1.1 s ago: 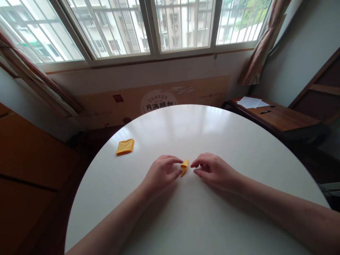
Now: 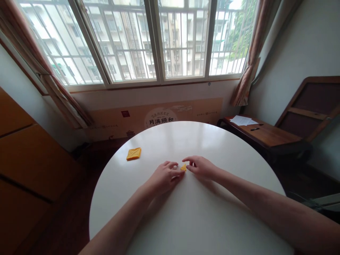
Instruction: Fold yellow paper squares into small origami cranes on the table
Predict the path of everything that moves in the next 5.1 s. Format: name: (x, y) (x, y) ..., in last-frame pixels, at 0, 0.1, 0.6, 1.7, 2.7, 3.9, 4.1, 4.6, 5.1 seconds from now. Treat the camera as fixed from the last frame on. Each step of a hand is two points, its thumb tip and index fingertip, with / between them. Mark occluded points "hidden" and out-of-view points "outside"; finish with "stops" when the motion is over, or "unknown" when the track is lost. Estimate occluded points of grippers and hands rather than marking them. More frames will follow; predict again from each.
small folded yellow origami piece: (184, 169) (184, 169) (185, 172) (184, 173) (183, 172) (184, 169) (183, 170) (182, 162) (187, 157)
left hand: (180, 177)/(186, 175) (180, 177)/(187, 176) (178, 174)/(184, 173) (180, 175)/(182, 176) (182, 172)/(183, 173) (182, 170)/(184, 172) (184, 170)/(184, 172) (183, 163)/(181, 166) (183, 154)/(183, 157)
right hand: (188, 166)/(182, 162) (186, 167)/(181, 165) (187, 171)/(181, 171) (188, 173)/(185, 175) (186, 175)/(185, 173) (184, 170)/(180, 154) (183, 168)/(180, 155) (184, 167)/(181, 156) (189, 162)/(187, 151)

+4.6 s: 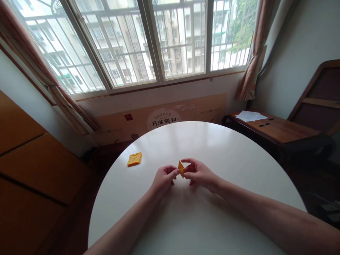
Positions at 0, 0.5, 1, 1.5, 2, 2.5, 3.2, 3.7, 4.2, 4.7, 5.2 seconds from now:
small folded yellow origami piece: (181, 169) (187, 163) (182, 170) (182, 169) stops
left hand: (181, 170)/(180, 173) (182, 161)/(183, 163) (182, 171)/(181, 163) (180, 169)/(178, 170) (182, 170)/(183, 172) (179, 172)/(183, 172) (183, 173)/(185, 173) (181, 173)/(185, 173) (183, 173)/(185, 172) (180, 176)/(183, 176) (179, 170)/(182, 167)
right hand: (183, 176)/(180, 163) (189, 169)/(187, 156) (182, 173)/(181, 159) (184, 174)/(183, 157) (185, 174)/(185, 170) (185, 173)/(182, 168) (185, 170)/(182, 166) (183, 171)/(181, 169) (183, 171)/(181, 168) (185, 173)/(179, 170) (188, 170)/(184, 166)

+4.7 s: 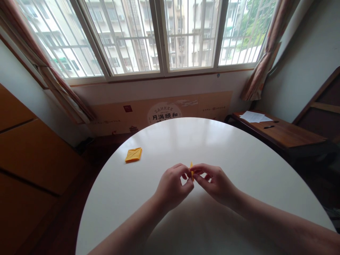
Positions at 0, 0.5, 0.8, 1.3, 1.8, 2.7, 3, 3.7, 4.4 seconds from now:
left hand: (189, 179)/(192, 181) (189, 173)/(192, 170) (194, 174)/(196, 171) (195, 175)/(196, 166) (191, 176)/(195, 168) (193, 171)/(194, 171) (192, 175)/(195, 172) (196, 173)/(196, 170) (196, 172)/(192, 164)
right hand: (195, 177)/(189, 173) (199, 173)/(193, 168) (198, 173)/(194, 169) (197, 172)/(196, 171) (197, 174)/(196, 173) (195, 174)/(195, 173) (195, 173)/(194, 173) (196, 171)/(198, 171) (196, 172)/(193, 171)

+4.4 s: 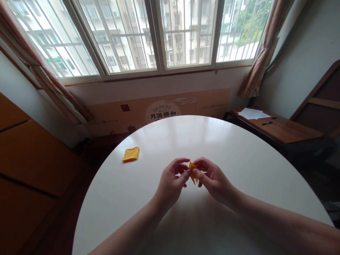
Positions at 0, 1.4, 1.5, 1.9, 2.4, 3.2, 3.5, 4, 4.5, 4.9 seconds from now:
left hand: (193, 170)/(190, 163) (188, 175)/(192, 170) (187, 175)/(192, 170) (187, 168)/(191, 169) (192, 168)/(190, 165) (188, 166)/(191, 166) (192, 169)/(191, 168) (186, 173)/(189, 171) (185, 176)/(189, 178) (188, 171)/(189, 166)
right hand: (193, 170)/(191, 169) (192, 176)/(193, 171) (193, 177)/(192, 171) (195, 176)/(193, 171) (196, 175)/(194, 175) (197, 174)/(193, 172) (197, 175)/(194, 175) (193, 178)/(192, 173) (196, 177)/(194, 172) (197, 176)/(194, 176)

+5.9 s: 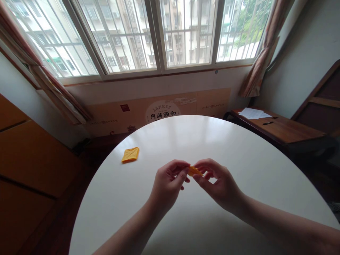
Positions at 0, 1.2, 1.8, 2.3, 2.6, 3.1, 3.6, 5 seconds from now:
left hand: (189, 170)/(191, 168) (190, 168)/(191, 172) (183, 162)/(184, 169) (191, 168)/(190, 175) (190, 168)/(189, 175) (194, 171)/(192, 178) (187, 167)/(185, 175) (191, 173)/(191, 172)
right hand: (195, 177)/(194, 170) (193, 173)/(194, 170) (193, 173)/(194, 172) (191, 176)/(189, 173) (192, 174)/(189, 174) (191, 176)/(191, 181) (192, 172)/(195, 178) (195, 170)/(194, 174)

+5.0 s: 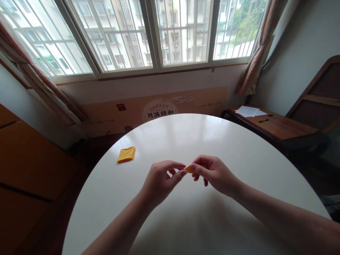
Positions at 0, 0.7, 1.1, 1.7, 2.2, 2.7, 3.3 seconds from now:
small folded yellow origami piece: (190, 169) (191, 179) (193, 171) (189, 172) (192, 165) (189, 163) (190, 173)
left hand: (186, 171)/(186, 170) (185, 183)/(186, 184) (189, 176)/(187, 177) (188, 180)/(189, 184) (187, 176)/(184, 179) (172, 161)/(172, 164) (165, 159)/(166, 158)
right hand: (190, 167)/(189, 172) (190, 177)/(189, 182) (192, 168)/(192, 174) (190, 177)/(188, 180) (193, 168)/(191, 171) (194, 164)/(192, 168) (199, 155)/(199, 151)

